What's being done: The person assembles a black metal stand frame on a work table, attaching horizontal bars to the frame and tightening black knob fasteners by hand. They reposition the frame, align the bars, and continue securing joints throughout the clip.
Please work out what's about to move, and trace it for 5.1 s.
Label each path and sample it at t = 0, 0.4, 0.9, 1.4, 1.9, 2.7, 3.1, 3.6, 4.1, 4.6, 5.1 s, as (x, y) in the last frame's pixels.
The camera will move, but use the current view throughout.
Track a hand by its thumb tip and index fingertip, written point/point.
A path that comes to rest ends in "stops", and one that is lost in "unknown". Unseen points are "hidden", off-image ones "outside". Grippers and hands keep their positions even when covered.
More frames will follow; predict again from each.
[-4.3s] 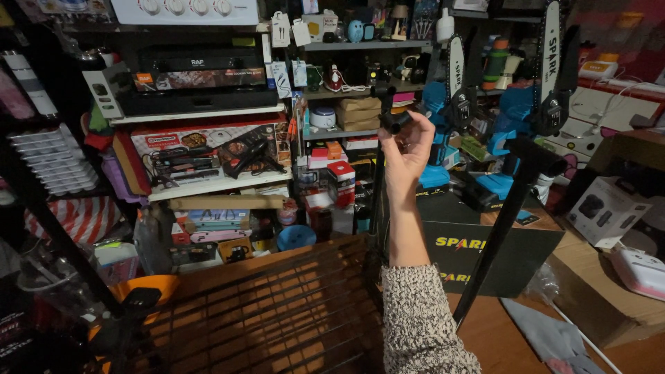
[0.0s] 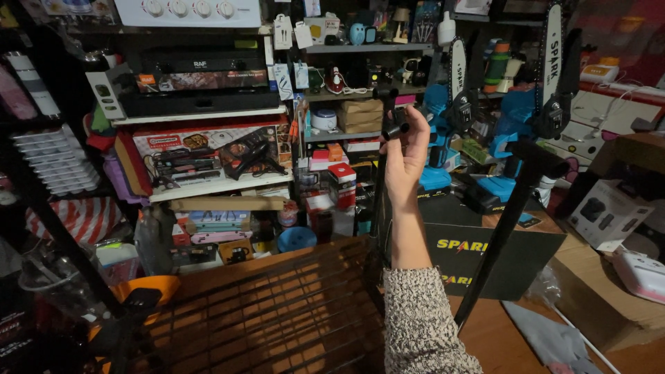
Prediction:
black plastic T-shaped connector: (396, 130) (395, 130) (374, 120) (279, 157) (110, 201) (65, 203) (55, 174) (26, 152) (1, 132) outside outside
black metal stand frame with wire grid shelf: (275, 314) (275, 314) (275, 314) (275, 314) (275, 314) (275, 314) (275, 314) (275, 314) (258, 318) (265, 315) (266, 314)
right hand: (394, 130)/(411, 108) (394, 132)/(410, 108) (374, 128)/(387, 106) (291, 171)/(289, 141) (143, 201)/(113, 187) (90, 195)/(65, 184) (93, 190)/(65, 157) (21, 170)/(9, 139) (11, 141)/outside outside outside

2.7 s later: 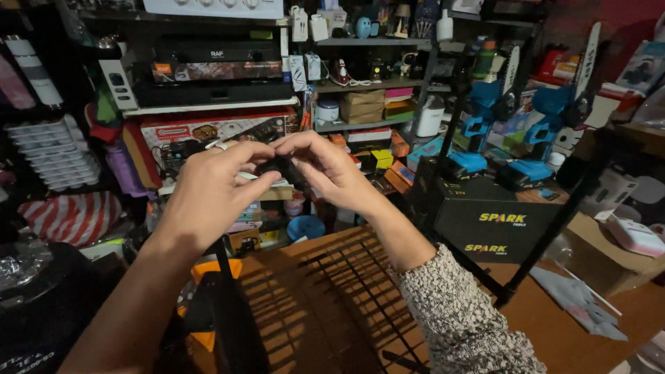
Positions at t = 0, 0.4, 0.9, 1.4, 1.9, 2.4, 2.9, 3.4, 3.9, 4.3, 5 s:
black plastic T-shaped connector: (283, 166) (266, 144) (230, 127) (195, 111) (187, 112) (174, 109) (178, 106) (162, 104) hidden hidden hidden
black metal stand frame with wire grid shelf: (338, 306) (338, 306) (338, 306) (319, 287) (323, 285) (323, 284) (324, 283) (323, 285) (325, 283) (333, 280) (339, 275)
left hand: (270, 173)/(274, 153) (254, 155)/(256, 141) (223, 130)/(214, 124) (159, 116)/(173, 118) (163, 112)/(196, 120) (161, 117)/(198, 137) (163, 116)/(196, 136) (161, 114)/(201, 133) (169, 115)/(202, 144) (179, 117)/(212, 140) (180, 130)/(212, 149)
right hand: (293, 161)/(278, 152) (281, 159)/(267, 131) (229, 142)/(221, 116) (204, 119)/(195, 99) (195, 118)/(182, 99) (197, 88)/(166, 65) (200, 84)/(167, 74) (168, 95)/(142, 76) (142, 111)/(138, 115) (143, 95)/(139, 115) (133, 90)/(156, 119)

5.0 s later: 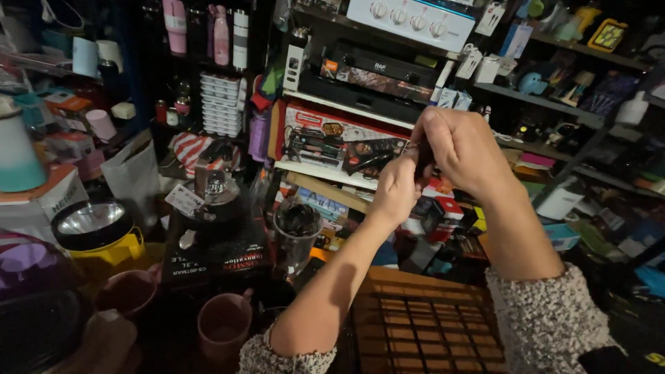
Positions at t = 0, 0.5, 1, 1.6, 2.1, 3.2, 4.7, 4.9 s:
black plastic T-shaped connector: hidden (418, 139) (421, 141) (417, 146) (418, 143) (420, 144) (407, 152) (415, 147)
black metal stand frame with wire grid shelf: (431, 332) (416, 329) (417, 328) (410, 326) stops
left hand: (413, 152)/(430, 179) (418, 166)/(425, 181) (415, 169)/(419, 179) (419, 166)/(426, 176) (431, 179)/(424, 174) (430, 181)/(431, 165) (429, 172)/(424, 173) (428, 175)/(420, 177)
right hand: (429, 116)/(418, 142) (422, 120)/(413, 134) (430, 125)/(413, 137) (429, 120)/(414, 135) (426, 122)/(417, 138) (426, 124)/(415, 139) (417, 122)/(408, 135) (422, 129)/(403, 145)

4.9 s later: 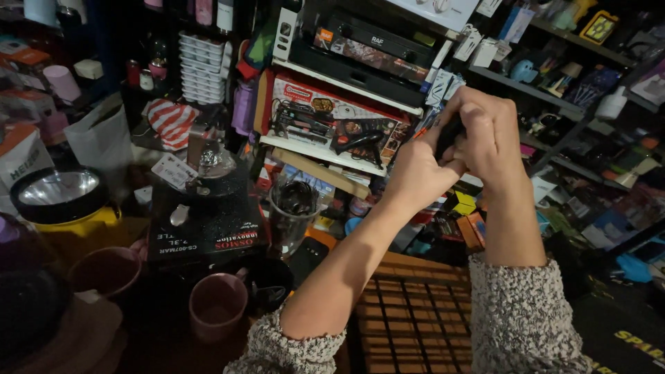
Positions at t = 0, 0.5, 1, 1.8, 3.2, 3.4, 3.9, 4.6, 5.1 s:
black plastic T-shaped connector: (453, 127) (449, 126) (445, 125) (439, 123) (450, 122) (452, 122) (438, 142) (440, 134) (462, 129)
black metal stand frame with wire grid shelf: (431, 317) (426, 323) (434, 328) (437, 330) (479, 343) (473, 339) (457, 336) (453, 333) (496, 362)
left hand: (462, 159)/(451, 160) (462, 161)/(454, 154) (450, 167)/(442, 165) (459, 168)/(445, 172) (457, 163)/(444, 167) (457, 159)/(438, 171) (454, 163)/(451, 171) (464, 164)/(444, 167) (471, 145)/(456, 158)
right hand: (466, 106)/(438, 124) (455, 110)/(458, 116) outside (407, 63)/(362, 84) (481, 133)/(467, 104) (440, 142)/(455, 111) (441, 112)/(458, 130) (449, 126)/(430, 107) (511, 176)/(483, 134)

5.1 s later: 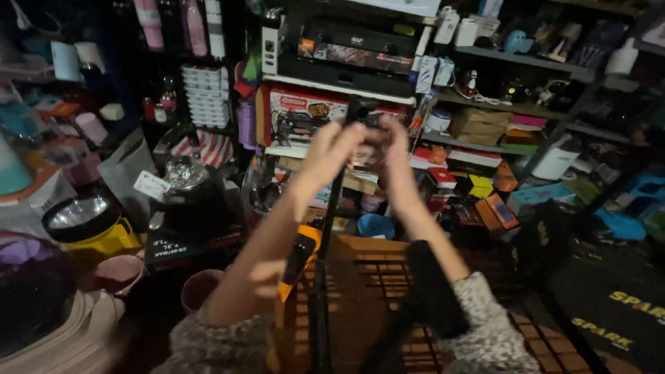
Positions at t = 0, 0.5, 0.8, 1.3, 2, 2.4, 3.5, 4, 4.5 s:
black plastic T-shaped connector: (359, 110) (372, 124) (374, 132) (375, 123) (373, 120) (365, 121) (365, 126) (359, 126) (359, 126)
black metal stand frame with wire grid shelf: (410, 312) (470, 323) (467, 318) (436, 311) (442, 311) (442, 310) (463, 360) outside outside
left hand: (364, 123)/(364, 136) (385, 101)/(397, 113) (387, 108)/(382, 124) (390, 92)/(377, 113) (375, 84)/(373, 110) (377, 76)/(368, 115) (355, 101)/(359, 97) (319, 316)/(344, 226) (331, 328)/(355, 321)
right hand: (396, 144)/(386, 112) (344, 179)/(338, 195) (344, 185)/(339, 204) (318, 183)/(320, 191) (341, 174)/(332, 189) (335, 167)/(328, 192) (354, 213)/(349, 190) (610, 362)/(627, 310) outside

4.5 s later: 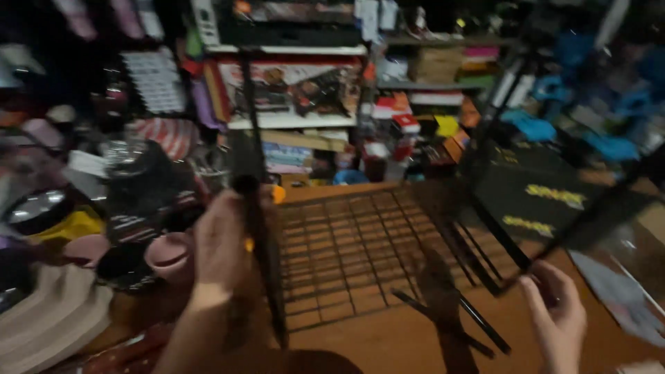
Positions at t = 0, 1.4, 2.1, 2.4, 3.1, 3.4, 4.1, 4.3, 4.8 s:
black plastic T-shaped connector: (244, 54) (244, 54) (244, 54) (244, 54) (248, 27) (233, 24) (244, 27) (239, 26) (235, 25)
black metal stand frame with wire grid shelf: (364, 255) (362, 243) (350, 230) (350, 230) (320, 200) stops
black metal tube: (442, 322) (500, 274) (369, 149) (349, 76) (237, 55) (234, 61) (218, 62) (201, 51) (190, 48)
left hand: (237, 200)/(260, 197) (245, 199)/(249, 161) (213, 105)/(197, 71) (239, 56)/(217, 14) (263, 35)/(255, 17) (238, 28)/(232, 14) (250, 27)/(244, 18) (243, 24)/(243, 20) (235, 27)/(242, 14)
right hand: (526, 283)/(541, 272) (479, 294)/(475, 277) (380, 136)/(361, 124) (333, 85)/(335, 59) (281, 54)/(280, 52) (284, 61)/(280, 59) (267, 64)/(270, 59) (254, 48)/(258, 52) (245, 43)/(250, 43)

